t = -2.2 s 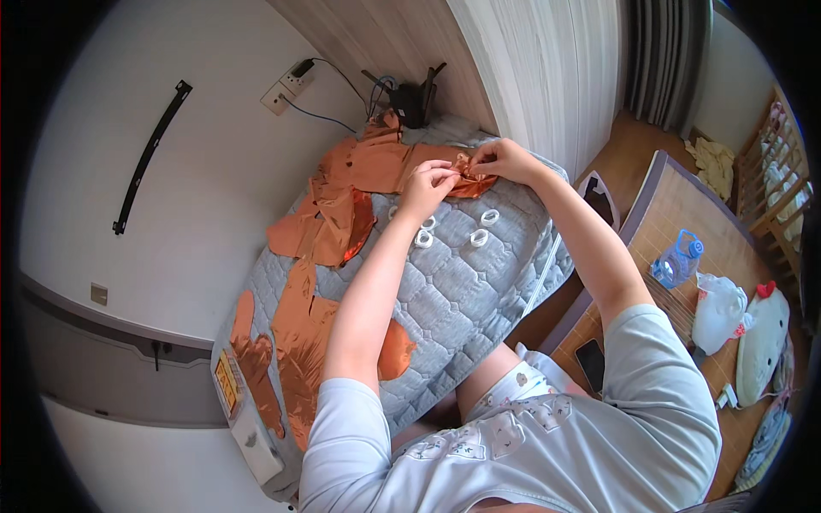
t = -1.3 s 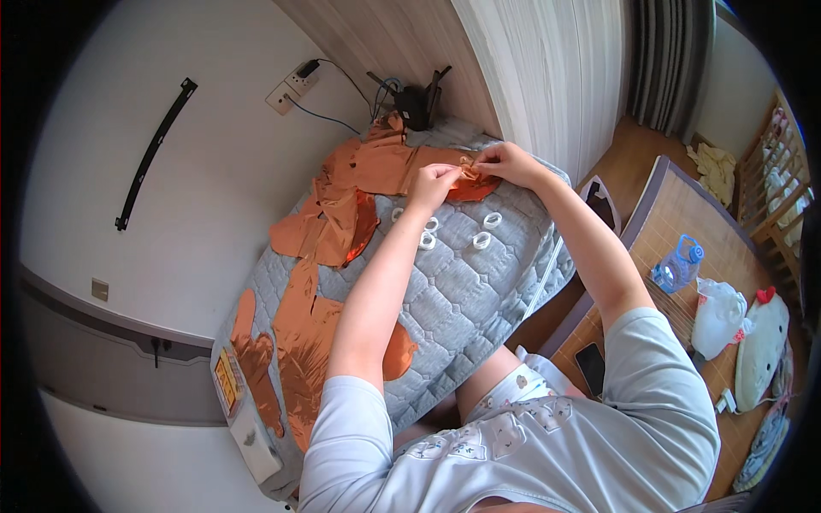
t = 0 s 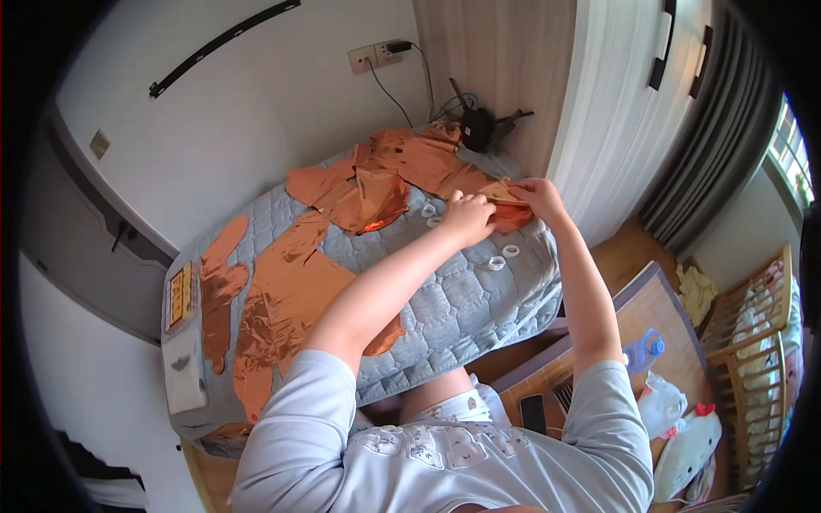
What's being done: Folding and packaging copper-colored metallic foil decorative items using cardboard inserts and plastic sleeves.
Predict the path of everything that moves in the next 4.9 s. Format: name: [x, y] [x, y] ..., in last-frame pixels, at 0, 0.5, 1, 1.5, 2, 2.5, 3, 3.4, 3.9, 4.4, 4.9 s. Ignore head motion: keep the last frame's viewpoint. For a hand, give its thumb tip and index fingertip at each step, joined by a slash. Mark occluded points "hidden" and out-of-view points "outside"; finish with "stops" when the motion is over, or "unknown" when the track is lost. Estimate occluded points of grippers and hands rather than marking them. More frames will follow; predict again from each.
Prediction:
copper foil letter L balloon: [462, 178] [462, 66] [521, 170] [318, 175] [307, 291] [265, 303] [259, 305] [263, 314] stops
left hand: [494, 226]/[491, 216] [500, 223]/[490, 203] [452, 211]/[449, 175] [289, 165]/[287, 152] [276, 273]/[265, 246] [291, 296]/[274, 267] [293, 293]/[275, 265] [285, 297]/[270, 271] [282, 331]/[270, 290] [276, 308]/[264, 279] [285, 310]/[272, 269]
right hand: [510, 190]/[512, 190] [534, 43]/[533, 35] [622, 100]/[598, 85] [407, 146]/[377, 120] [318, 358]/[309, 350] [331, 381]/[314, 353] [323, 390]/[305, 365] [331, 346]/[319, 325] [343, 317]/[338, 298] [343, 310]/[340, 297] [340, 303]/[341, 293]

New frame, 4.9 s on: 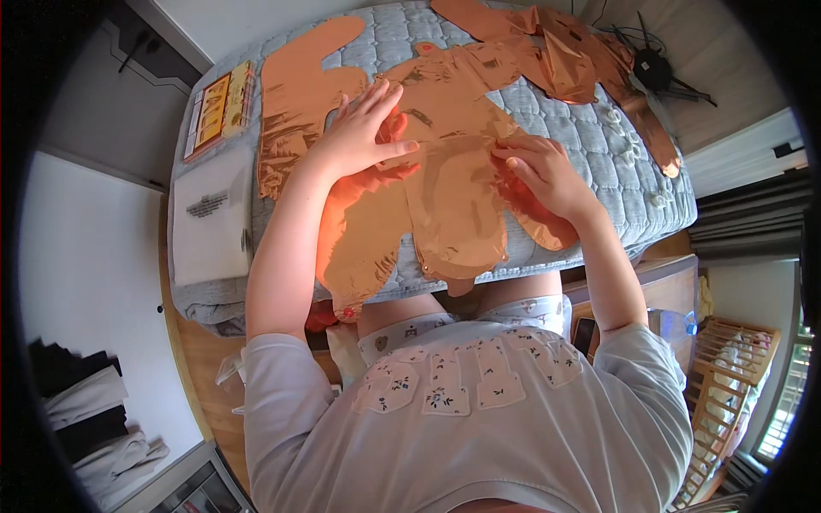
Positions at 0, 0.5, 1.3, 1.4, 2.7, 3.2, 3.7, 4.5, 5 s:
copper foil letter L balloon: [452, 151] [452, 151] [452, 151] [452, 151] [447, 147] [442, 159] [447, 157] [422, 134] [424, 131]
copper foil letter A balloon: [393, 199] [393, 199] [393, 199] [393, 199] [393, 199] [391, 189] [394, 189] [417, 172] [420, 176]
right hand: [513, 163]/[502, 149] [509, 168]/[500, 153] [506, 170]/[497, 153] [506, 167]/[497, 151] [435, 56]/[452, 44] [529, 138]/[547, 134] [519, 163]/[515, 156] [466, 130]/[454, 105] [450, 133]/[452, 94]

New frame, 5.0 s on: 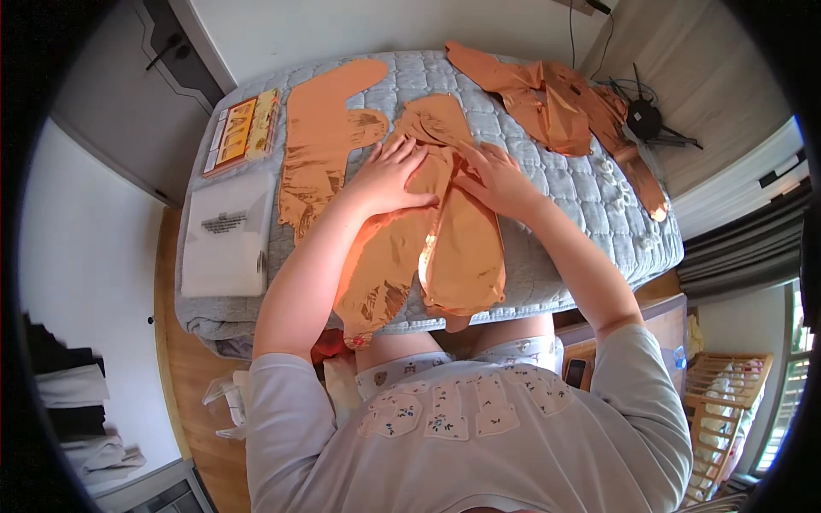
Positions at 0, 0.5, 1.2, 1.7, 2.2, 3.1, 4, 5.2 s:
copper foil letter A balloon: [434, 218] [433, 217] [423, 209] [420, 207] [418, 205] [425, 192] [415, 211] [418, 200]
left hand: [430, 202]/[422, 145] [425, 197]/[418, 145] [421, 153]/[419, 122] [459, 125]/[454, 112] [454, 126]/[447, 106] [476, 257]/[484, 245] [390, 274]/[411, 256] [440, 273]/[437, 234]
right hand: [459, 180]/[462, 144] [442, 188]/[458, 139] [435, 192]/[455, 143] [430, 191]/[449, 144] stops

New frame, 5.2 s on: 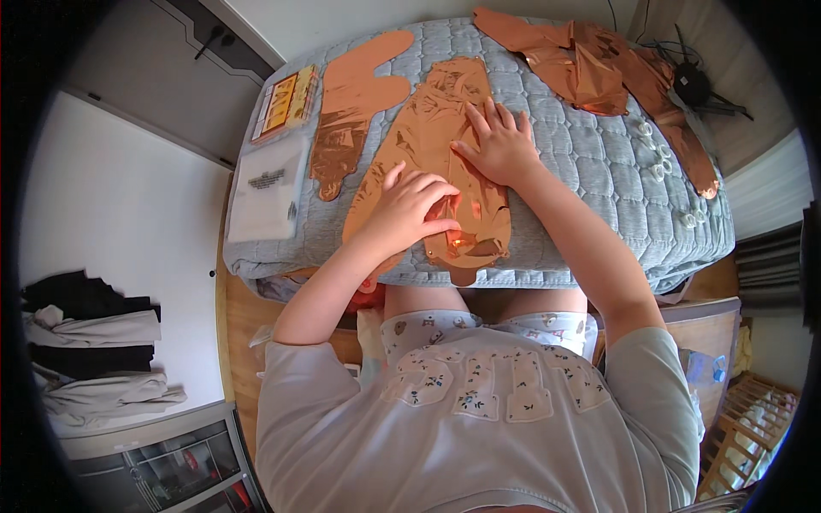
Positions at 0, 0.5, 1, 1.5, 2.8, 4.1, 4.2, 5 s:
copper foil letter A balloon: [434, 156] [438, 151] [440, 158] [434, 165] [442, 168] [463, 160] [463, 161] [470, 166]
left hand: [454, 228]/[452, 190] [453, 228]/[454, 167] [455, 229]/[450, 156] [450, 245]/[447, 203] [387, 251]/[382, 247] [446, 181]/[430, 122] [447, 181]/[429, 121] [450, 178]/[441, 122]

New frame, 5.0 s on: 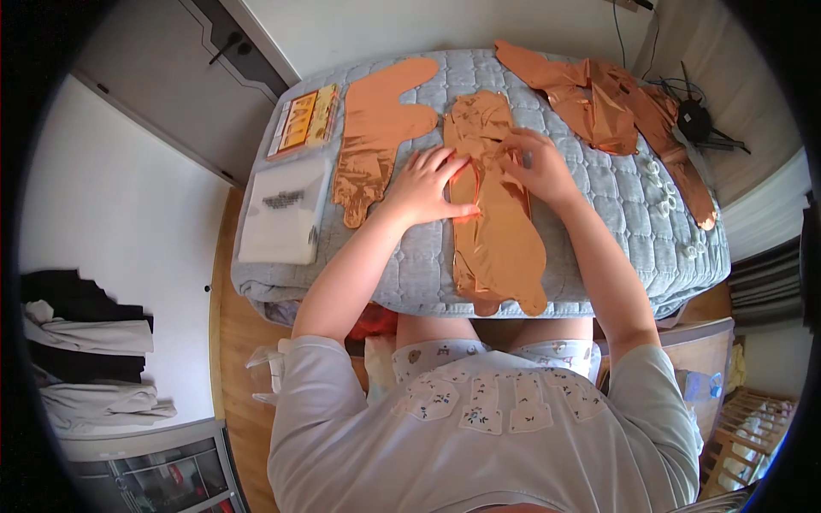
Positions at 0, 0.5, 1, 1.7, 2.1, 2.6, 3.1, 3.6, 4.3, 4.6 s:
left hand: [472, 211]/[465, 155] [469, 206]/[465, 155] [448, 153]/[446, 125] [470, 190]/[477, 157] [474, 189]/[479, 157] [485, 213]/[492, 171] [488, 216]/[494, 169] [492, 214]/[495, 169] [490, 212]/[495, 167] [492, 221]/[495, 166]
right hand: [505, 168]/[506, 147] [472, 273]/[454, 237] [471, 280]/[452, 237] [473, 282]/[450, 237] [515, 183]/[513, 162] [525, 197]/[514, 175] [552, 257]/[531, 251] [531, 247]/[519, 236] [512, 261]/[506, 251] [512, 257]/[506, 243]

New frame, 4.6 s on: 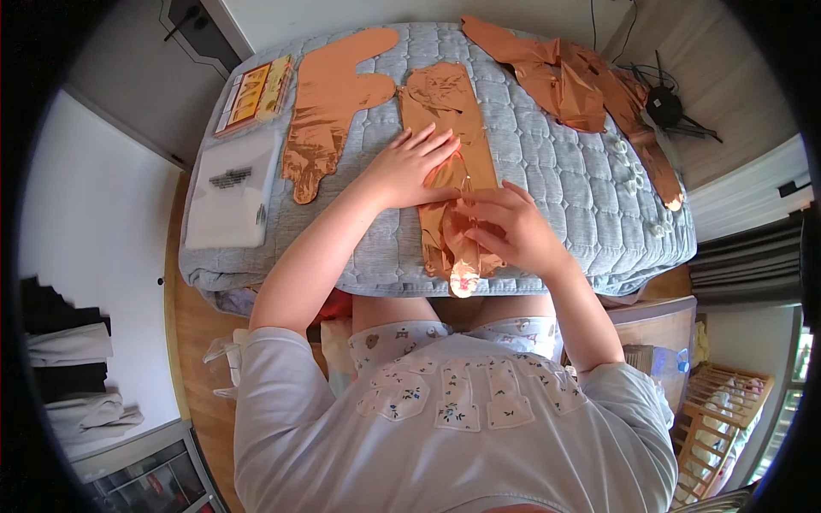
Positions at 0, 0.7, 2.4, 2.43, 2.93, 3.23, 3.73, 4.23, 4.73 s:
copper foil letter A balloon: [455, 174] [456, 174] [457, 177] [457, 178] [464, 205] [463, 205] [475, 216] [479, 226] [478, 218]
left hand: [453, 196]/[457, 138] [450, 198]/[457, 139] [453, 199]/[455, 138] [451, 198]/[455, 139] [456, 230]/[469, 168] [461, 215]/[459, 150] [415, 275]/[473, 237] [416, 257]/[469, 237] [421, 250]/[467, 234]
right hand: [475, 232]/[469, 217] [478, 220]/[473, 199] [509, 198]/[495, 177] [508, 201]/[493, 183] [508, 252]/[484, 235] [506, 258]/[478, 244] [505, 262]/[486, 247] [507, 261]/[490, 244] [501, 272]/[484, 260]

